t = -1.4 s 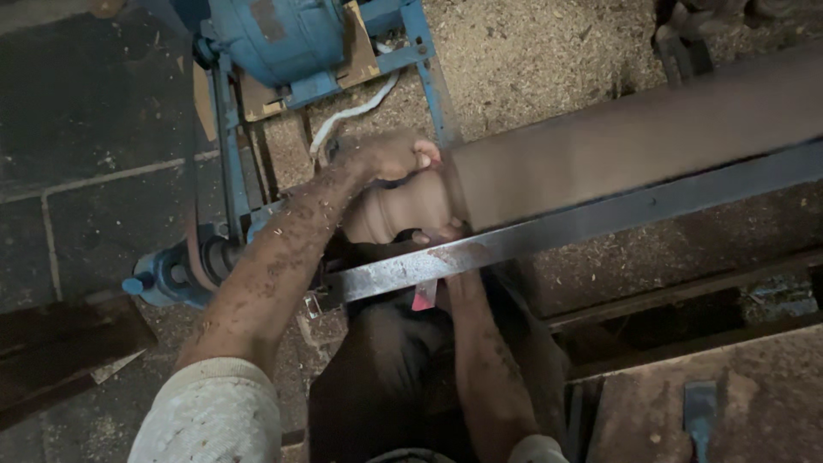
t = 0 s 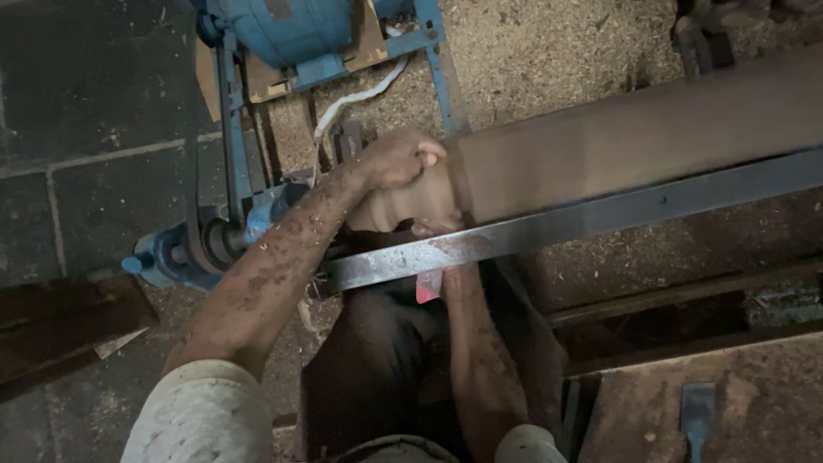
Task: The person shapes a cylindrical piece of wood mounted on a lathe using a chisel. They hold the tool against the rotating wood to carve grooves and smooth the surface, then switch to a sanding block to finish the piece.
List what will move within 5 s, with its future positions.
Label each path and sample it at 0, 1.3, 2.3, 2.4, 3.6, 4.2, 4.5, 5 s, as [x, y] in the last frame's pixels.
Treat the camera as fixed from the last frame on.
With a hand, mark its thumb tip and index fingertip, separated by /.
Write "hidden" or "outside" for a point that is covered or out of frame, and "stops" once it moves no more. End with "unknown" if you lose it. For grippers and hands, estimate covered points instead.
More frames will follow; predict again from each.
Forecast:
left hand: [438, 161]/[447, 160] [420, 164]/[440, 156] [424, 163]/[447, 156] [428, 165]/[448, 156] [436, 161]/[455, 157] [447, 162]/[460, 152] [439, 165]/[457, 152] [432, 169]/[454, 156]
right hand: [430, 214]/[423, 224] [430, 207]/[422, 214] [440, 203]/[429, 206] [440, 203]/[429, 206] [447, 203]/[435, 203] stops

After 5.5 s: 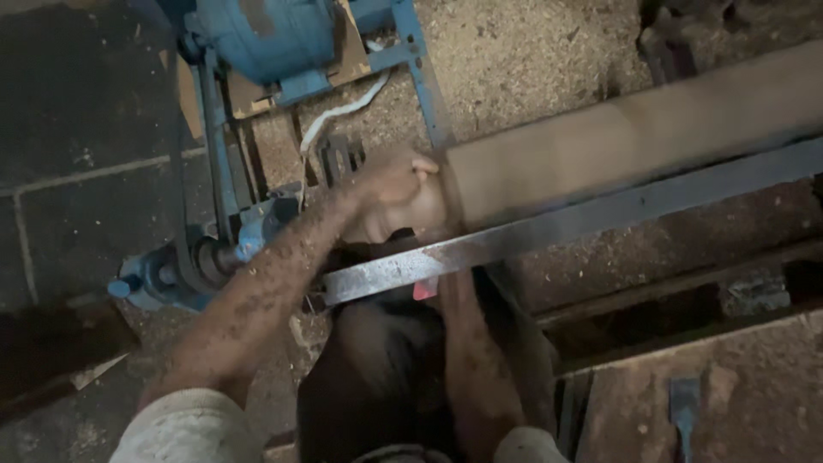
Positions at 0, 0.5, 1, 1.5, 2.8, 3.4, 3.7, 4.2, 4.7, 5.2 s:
reddish sandpaper strip: [426, 288] [415, 318] [451, 216] [458, 206] [457, 197] [452, 201] [446, 202] [442, 204] [448, 230] [469, 206]
left hand: [419, 174]/[439, 169] [424, 327]/[430, 296] [445, 203]/[444, 186] [448, 197]/[450, 184] [442, 182]/[451, 156] [454, 175]/[447, 180] [448, 174]/[441, 178] [443, 186]/[439, 165] [453, 215]/[448, 185] [468, 198]/[467, 183]
right hand: [439, 215]/[427, 212] [413, 328]/[416, 314] [449, 220]/[453, 231] [453, 209]/[455, 217] [451, 223]/[457, 214] [453, 232]/[461, 210] [444, 239]/[460, 210] [443, 240]/[455, 207] [444, 225]/[443, 232] [461, 214]/[466, 224]

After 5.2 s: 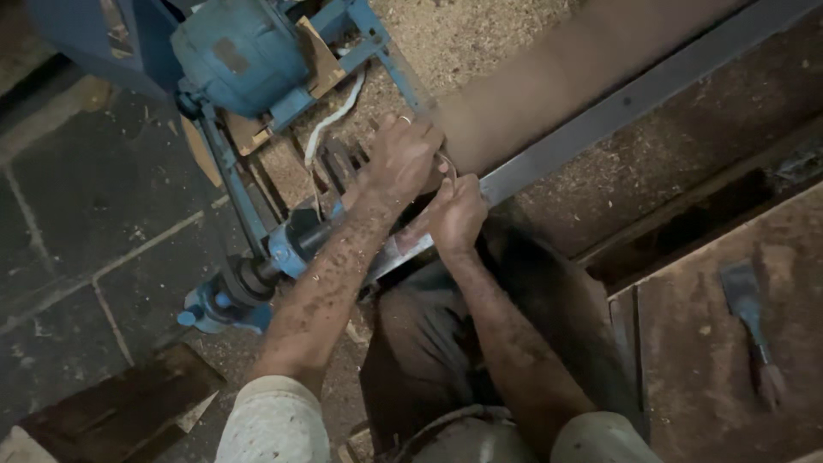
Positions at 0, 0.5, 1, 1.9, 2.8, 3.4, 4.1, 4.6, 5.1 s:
reddish sandpaper strip: [447, 170] [448, 173] [450, 171] [416, 205] [437, 171] [443, 173] [443, 159] [439, 159] [423, 164]
left hand: [441, 161]/[435, 147] [441, 166]/[435, 157] [444, 166]/[438, 158] [410, 212]/[390, 181] [427, 147]/[415, 96] [428, 166]/[428, 149] [430, 145]/[429, 134] [428, 154]/[425, 133] [420, 138]/[424, 152]
right hand: [445, 181]/[453, 189] [446, 178]/[452, 187] [448, 173]/[453, 188] [436, 220]/[431, 203] [448, 202]/[446, 174] [442, 188]/[447, 196] [441, 176]/[446, 182] [437, 173]/[446, 184] [433, 192]/[433, 169]

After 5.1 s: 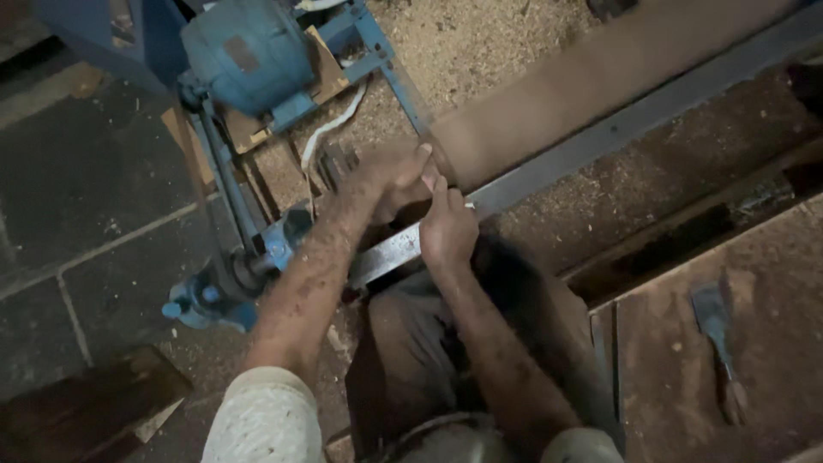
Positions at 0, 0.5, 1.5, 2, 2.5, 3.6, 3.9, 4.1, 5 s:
reddish sandpaper strip: [431, 175] [422, 188] [404, 201] [418, 203] [419, 191] [425, 187] [411, 196] stops
left hand: [430, 150]/[431, 164] [417, 158]/[415, 156] [399, 206]/[396, 178] [404, 175]/[405, 174] [418, 180]/[417, 172] [413, 169]/[415, 164] [403, 172]/[398, 176] [401, 171]/[398, 177] [399, 177]/[395, 171]
right hand: [439, 202]/[441, 180] [438, 218]/[437, 184] [419, 227]/[414, 210] [416, 206]/[429, 220] [425, 201]/[435, 215] [423, 197]/[435, 209] [415, 203]/[422, 208] [411, 206]/[422, 211] [405, 208]/[418, 214]

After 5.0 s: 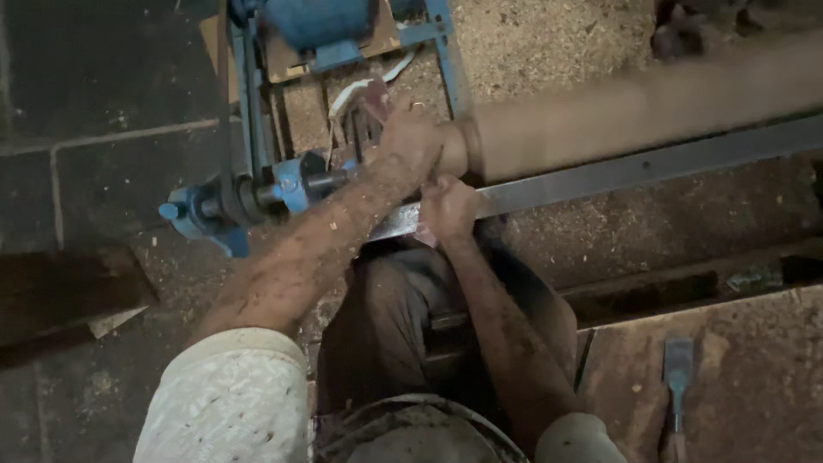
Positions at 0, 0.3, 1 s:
right hand: [425, 183]/[435, 193] [426, 176]/[437, 191] [433, 166]/[445, 187]

